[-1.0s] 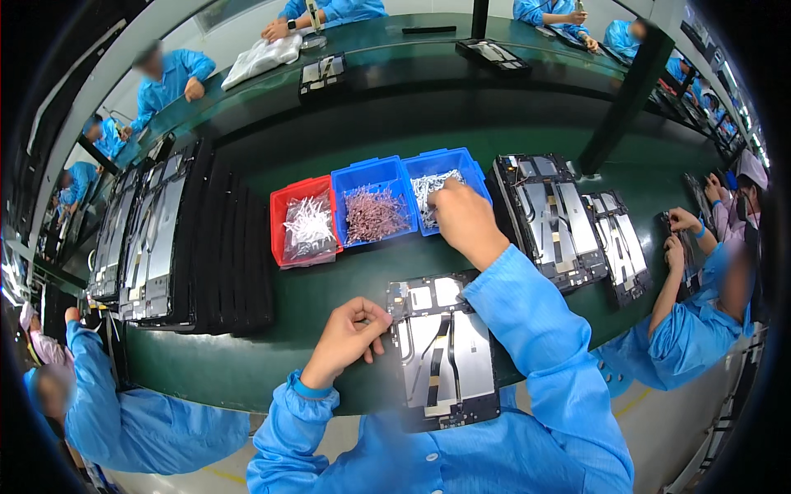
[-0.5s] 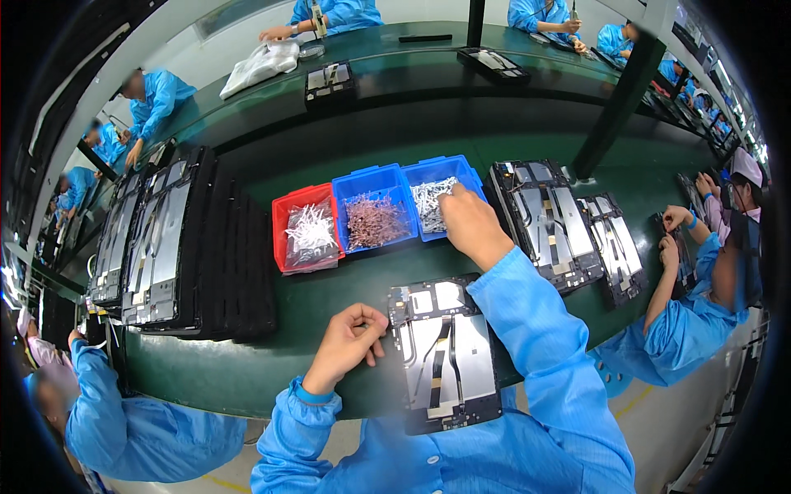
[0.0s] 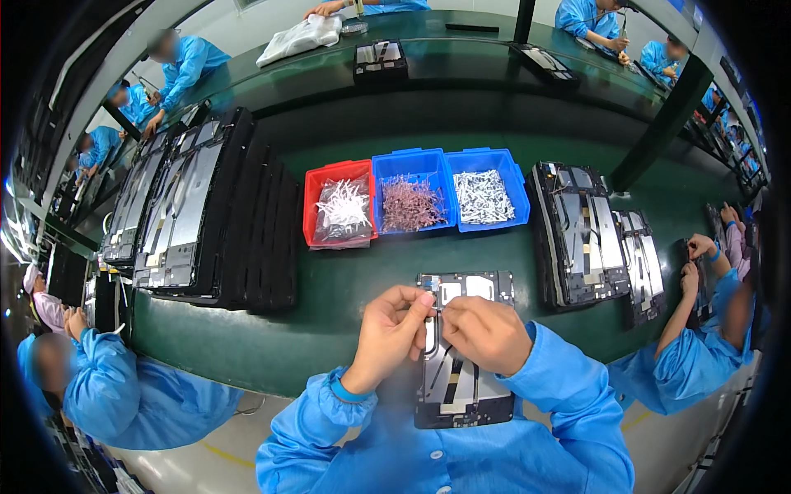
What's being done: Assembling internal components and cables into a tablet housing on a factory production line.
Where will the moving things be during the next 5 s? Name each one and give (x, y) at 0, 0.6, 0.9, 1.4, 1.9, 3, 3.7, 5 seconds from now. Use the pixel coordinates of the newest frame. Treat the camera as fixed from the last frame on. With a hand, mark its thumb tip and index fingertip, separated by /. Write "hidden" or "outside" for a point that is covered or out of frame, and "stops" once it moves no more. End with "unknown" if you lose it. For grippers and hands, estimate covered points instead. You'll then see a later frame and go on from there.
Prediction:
black tablet housing with cables: (465, 352) (465, 352) (465, 352) (465, 352) (456, 353) (422, 289) (426, 289) (412, 286)
small white button strip: (436, 310) (437, 307) (438, 312) (502, 307) (507, 319) (466, 347) (466, 347) hidden
left hand: (428, 298)/(430, 302) (424, 301)/(431, 302) (429, 302)/(435, 310) (398, 305)/(388, 299) (444, 353)/(444, 332) (446, 336)/(437, 307) (443, 337)/(438, 309) (406, 336)/(399, 314)
right hand: (448, 323)/(450, 315) (449, 310)/(444, 307) (448, 317)/(447, 311) (505, 310)/(504, 309) (516, 314)/(517, 318) (470, 346)/(474, 345) (470, 346)/(477, 348) (539, 327)/(549, 264)

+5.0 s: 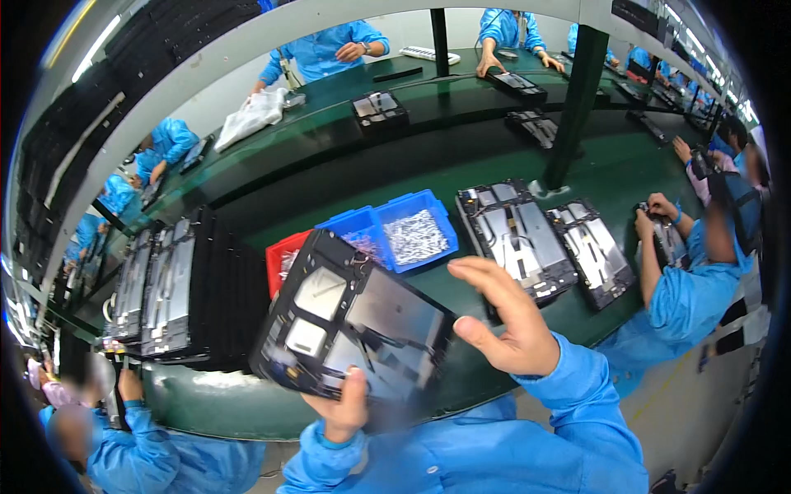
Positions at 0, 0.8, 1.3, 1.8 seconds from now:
black tablet housing with cables: (356, 324) (521, 238) (518, 231) (518, 231)
black tablet housing with silver plate: (541, 130) (541, 130) (514, 122) (514, 128)
left hand: (360, 365)/(351, 348) (519, 268)/(483, 246) (441, 306)/(439, 290) (345, 291)/(342, 276)
right hand: (458, 336)/(457, 282) (566, 241)/(568, 230) (511, 138)/(523, 145) (544, 131)/(548, 139)

